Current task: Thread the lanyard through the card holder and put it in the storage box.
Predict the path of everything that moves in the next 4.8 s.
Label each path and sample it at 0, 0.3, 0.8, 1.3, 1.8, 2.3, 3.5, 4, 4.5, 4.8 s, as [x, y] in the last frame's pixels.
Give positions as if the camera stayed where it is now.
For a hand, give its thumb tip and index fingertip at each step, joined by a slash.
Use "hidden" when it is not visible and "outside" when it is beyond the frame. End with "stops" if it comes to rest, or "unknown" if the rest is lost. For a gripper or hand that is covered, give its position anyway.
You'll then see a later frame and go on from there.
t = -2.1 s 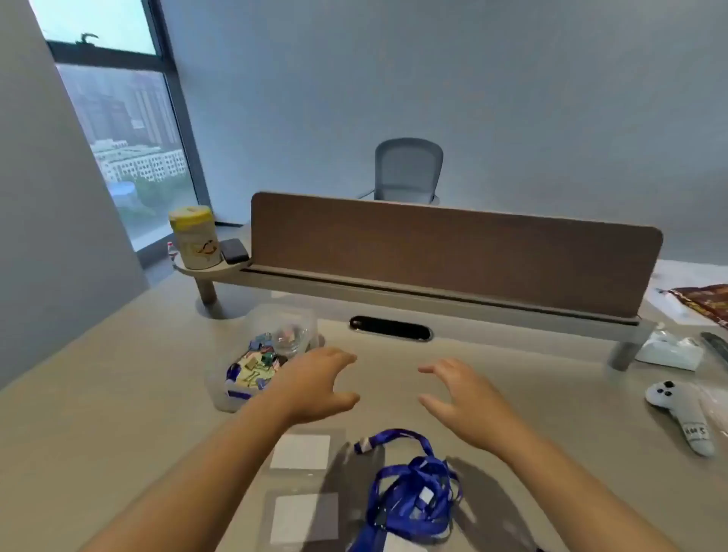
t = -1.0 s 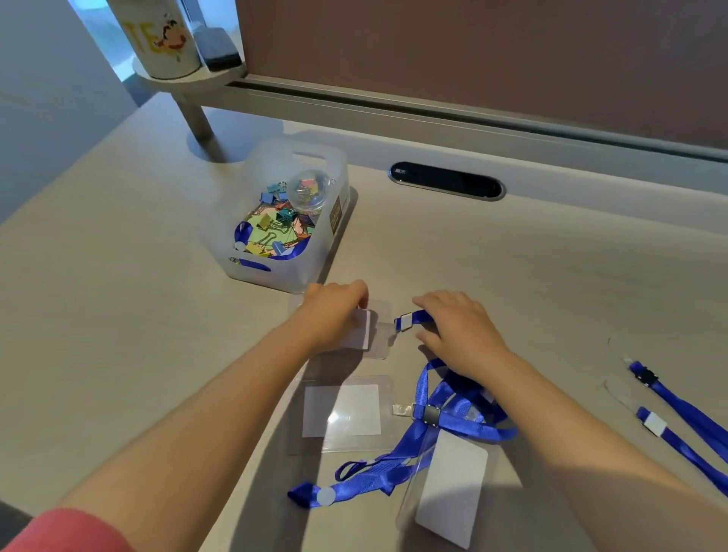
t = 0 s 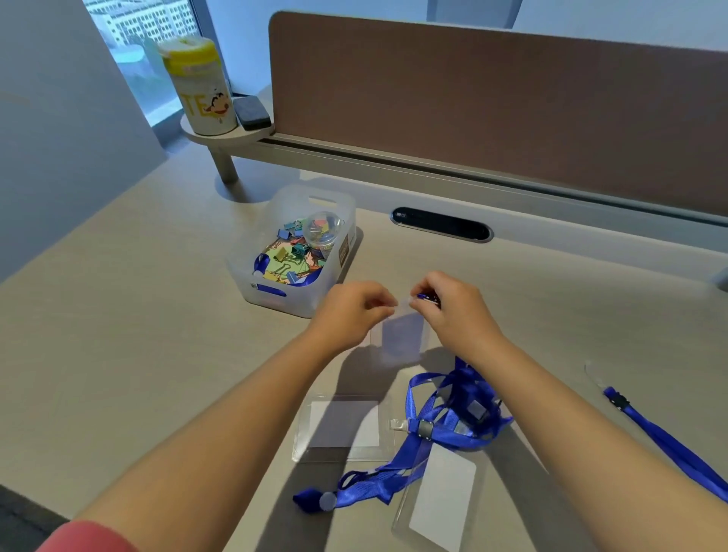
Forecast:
clear card holder with white card: [400, 338] [395, 303] [401, 306] [399, 321] [412, 316] [421, 227] [416, 65] [379, 203] [417, 302] [418, 301]
blue lanyard with white buckle: [469, 385] [472, 381] [466, 368] [471, 368] [464, 356] [458, 321] [487, 228] [486, 286] [519, 326] [541, 327]
left hand: [392, 303]/[395, 294] [388, 291]/[387, 286] [400, 304]/[399, 295] [409, 263]/[407, 259] [404, 245]/[409, 252] [414, 250]/[413, 226] [385, 109]/[385, 98] [370, 197]/[373, 194] [407, 298]/[408, 293] [406, 292]/[405, 287]
right hand: [406, 291]/[407, 287] [407, 289]/[408, 305] [419, 283]/[406, 288] [412, 272]/[402, 278] [416, 255]/[406, 263] [431, 228]/[427, 234] [419, 102]/[419, 126] [464, 184]/[450, 162] [474, 343]/[460, 322] [483, 326]/[482, 324]

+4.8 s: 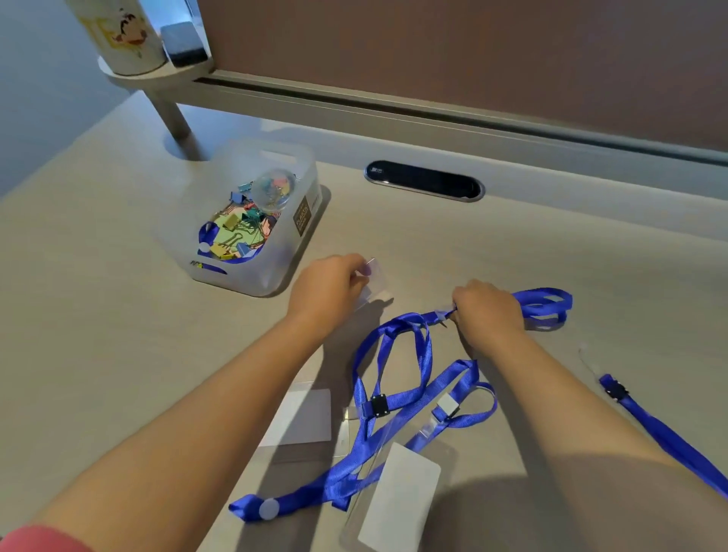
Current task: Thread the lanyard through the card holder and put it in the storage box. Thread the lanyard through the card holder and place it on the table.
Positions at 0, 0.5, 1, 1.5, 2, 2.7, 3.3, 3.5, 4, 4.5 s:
clear card holder with white card: [371, 282] [260, 261] [122, 225] [236, 173] [514, 295] [539, 304] [478, 338] [438, 389] [403, 402] [420, 300]
blue lanyard with white buckle: [529, 306] [373, 246] [230, 215] [248, 238] stops
blue lanyard with black buckle: [671, 438] [671, 438] [671, 438] [671, 438] outside outside [585, 470] [535, 515] outside [497, 494]
left hand: [364, 268]/[366, 262] [249, 203]/[256, 204] [97, 162]/[117, 163] [219, 162]/[239, 151] [504, 289]/[523, 280] [537, 278]/[542, 263] [464, 295]/[472, 290] [428, 346]/[442, 316] [393, 378]/[405, 343] [398, 292]/[416, 251]
right hand: [462, 304]/[462, 301] [375, 197]/[368, 189] [241, 186]/[246, 169] [323, 222]/[324, 212] [610, 370]/[595, 380] [628, 313]/[603, 302] [517, 300]/[517, 346] [479, 353]/[470, 401] [433, 379]/[422, 424] [439, 299]/[423, 324]

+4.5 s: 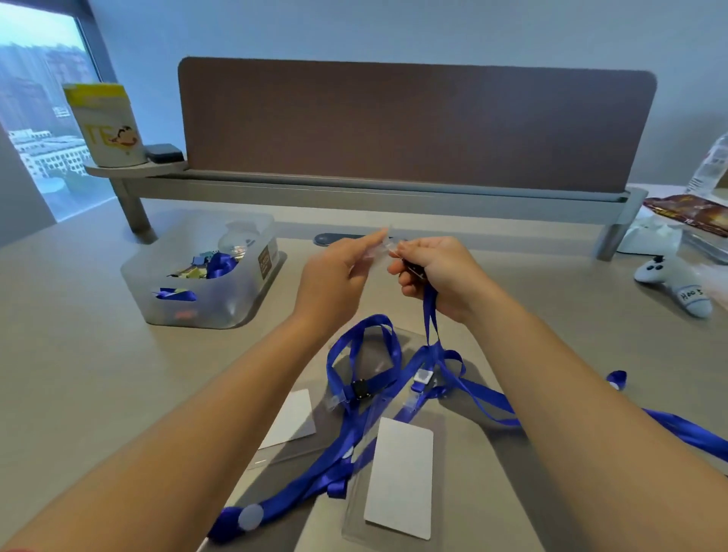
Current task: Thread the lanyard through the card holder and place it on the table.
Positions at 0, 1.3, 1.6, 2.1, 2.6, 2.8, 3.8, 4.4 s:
clear card holder with white card: [380, 247] [334, 261] [331, 249] [346, 223] [340, 179] [365, 167] [403, 186] [317, 261]
blue lanyard with black buckle: [483, 395] [401, 341] [388, 333] [424, 313] [426, 304] [476, 320] [559, 172] [484, 282]
left hand: [362, 246]/[371, 213] [340, 227]/[343, 232] [338, 214]/[336, 224] [339, 234]/[356, 293] [365, 188]/[369, 192] [387, 170]/[392, 178] [411, 202]/[418, 207] [332, 268]/[336, 277]
right hand: [394, 243]/[386, 257] [346, 235]/[338, 240] [343, 223]/[335, 232] [377, 207]/[366, 217] [405, 256]/[382, 254] [372, 280]/[366, 248] [534, 177]/[517, 174] [436, 277]/[432, 285]

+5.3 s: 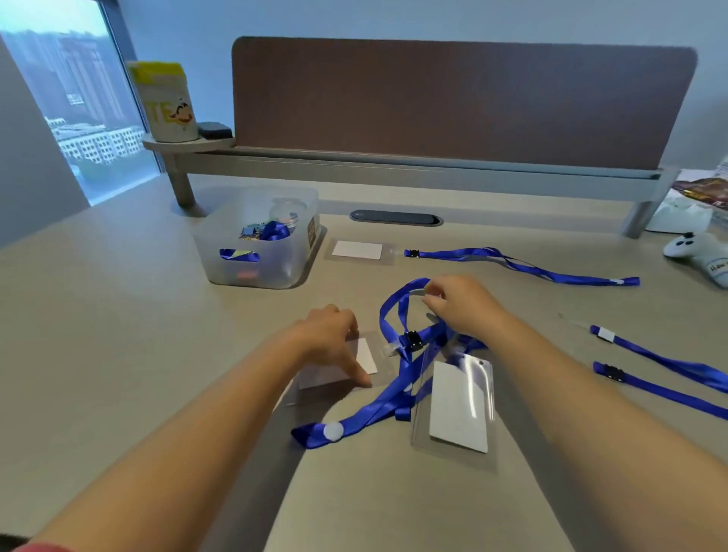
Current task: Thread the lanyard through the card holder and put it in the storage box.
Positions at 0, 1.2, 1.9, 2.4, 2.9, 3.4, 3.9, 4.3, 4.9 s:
clear card holder with white card: [337, 366] [335, 285] [369, 255] [371, 255] [372, 252] [351, 294] [366, 302] [365, 284] [391, 231]
blue lanyard with black buckle: [404, 319] [395, 325] [399, 326] [400, 326] [400, 325] [400, 324] [408, 315] [408, 316] [421, 306]
left hand: [369, 378]/[357, 327] [360, 263]/[350, 235] [367, 246]/[373, 224] [364, 256]/[361, 249] [359, 264]/[354, 257] [363, 224]/[363, 229] [368, 224]/[375, 229] [376, 217]/[375, 216] [390, 225]/[386, 207]
right hand: [423, 292]/[421, 292] [378, 274]/[376, 272] [372, 258]/[379, 267] [381, 252]/[377, 260] [377, 244]/[370, 255] [375, 233]/[369, 254] [380, 228]/[377, 241] [387, 228]/[382, 242] [399, 201]/[397, 212]

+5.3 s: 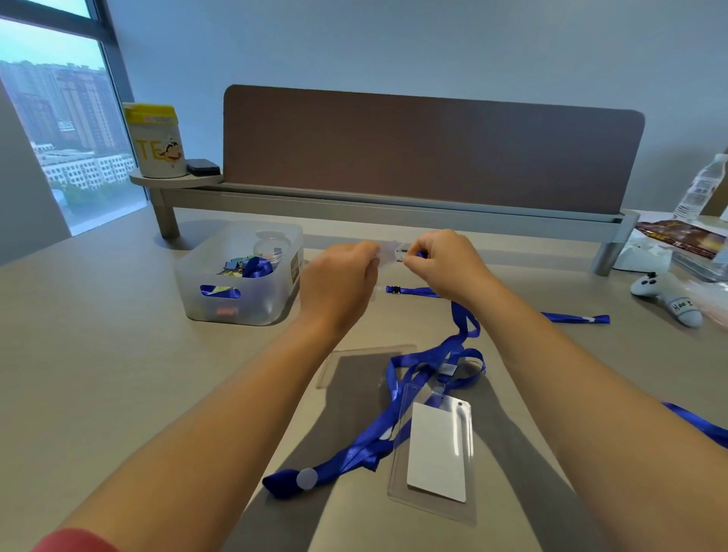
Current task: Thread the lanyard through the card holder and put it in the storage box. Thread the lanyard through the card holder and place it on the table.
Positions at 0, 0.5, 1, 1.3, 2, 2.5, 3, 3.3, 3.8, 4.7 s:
clear card holder with white card: [384, 253] [356, 311] [356, 318] [331, 313] [186, 231] [162, 222] [298, 233] [432, 278] [517, 317] [466, 315]
blue lanyard with black buckle: [455, 336] [422, 364] [427, 367] [393, 319] [295, 233] [263, 276] [241, 266] stops
blue lanyard with black and white buckle: [641, 447] [641, 447] [641, 447] [641, 447] [641, 447] [641, 447] [641, 447] [641, 447] outside outside
left hand: [373, 254]/[368, 260] [354, 286]/[354, 283] [352, 296]/[351, 286] [330, 280]/[328, 278] [159, 209]/[167, 208] [138, 204]/[147, 202] [283, 232]/[290, 235] [412, 272]/[420, 264] [490, 306]/[508, 296] [466, 277]/[472, 262]
right hand: [405, 251]/[405, 262] [406, 351]/[396, 330] [420, 368]/[404, 348] [404, 306]/[404, 315] [297, 207]/[289, 203] [230, 264]/[234, 244] [355, 262]/[359, 261] [494, 317]/[495, 308] [542, 408]/[558, 402] [496, 276]/[492, 296]

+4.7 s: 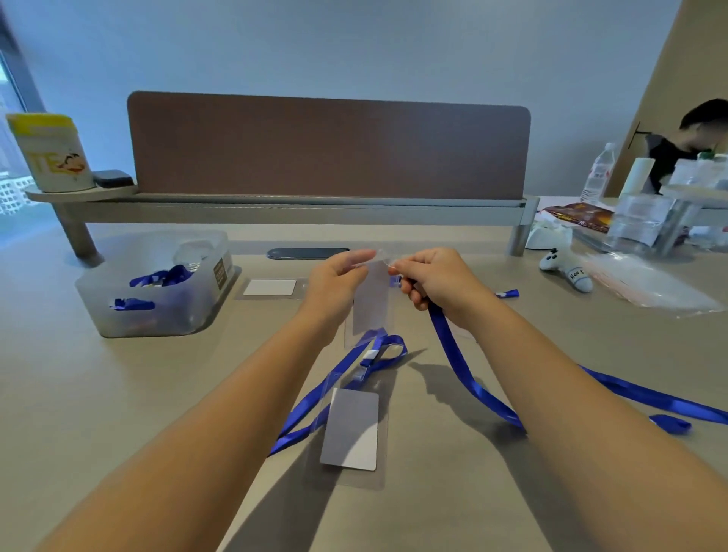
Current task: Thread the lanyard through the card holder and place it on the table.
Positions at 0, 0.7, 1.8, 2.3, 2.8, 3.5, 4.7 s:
clear card holder with white card: [370, 298] [348, 264] [331, 282] [333, 279] [329, 266] [307, 227] [359, 249]
blue lanyard with black and white buckle: [483, 393] [415, 405] [409, 372] [406, 369] [394, 367] [440, 385] [515, 246]
left hand: [366, 262]/[374, 249] [331, 266]/[346, 241] [336, 264]/[339, 263] [330, 258]/[327, 262] [316, 273]/[336, 328] [322, 220]/[330, 231] [371, 252]/[374, 258]
right hand: [391, 259]/[387, 277] [361, 246]/[351, 273] [334, 271]/[326, 281] [331, 263]/[325, 277] [346, 251]/[330, 260] [315, 321]/[322, 276] [473, 246]/[461, 247]

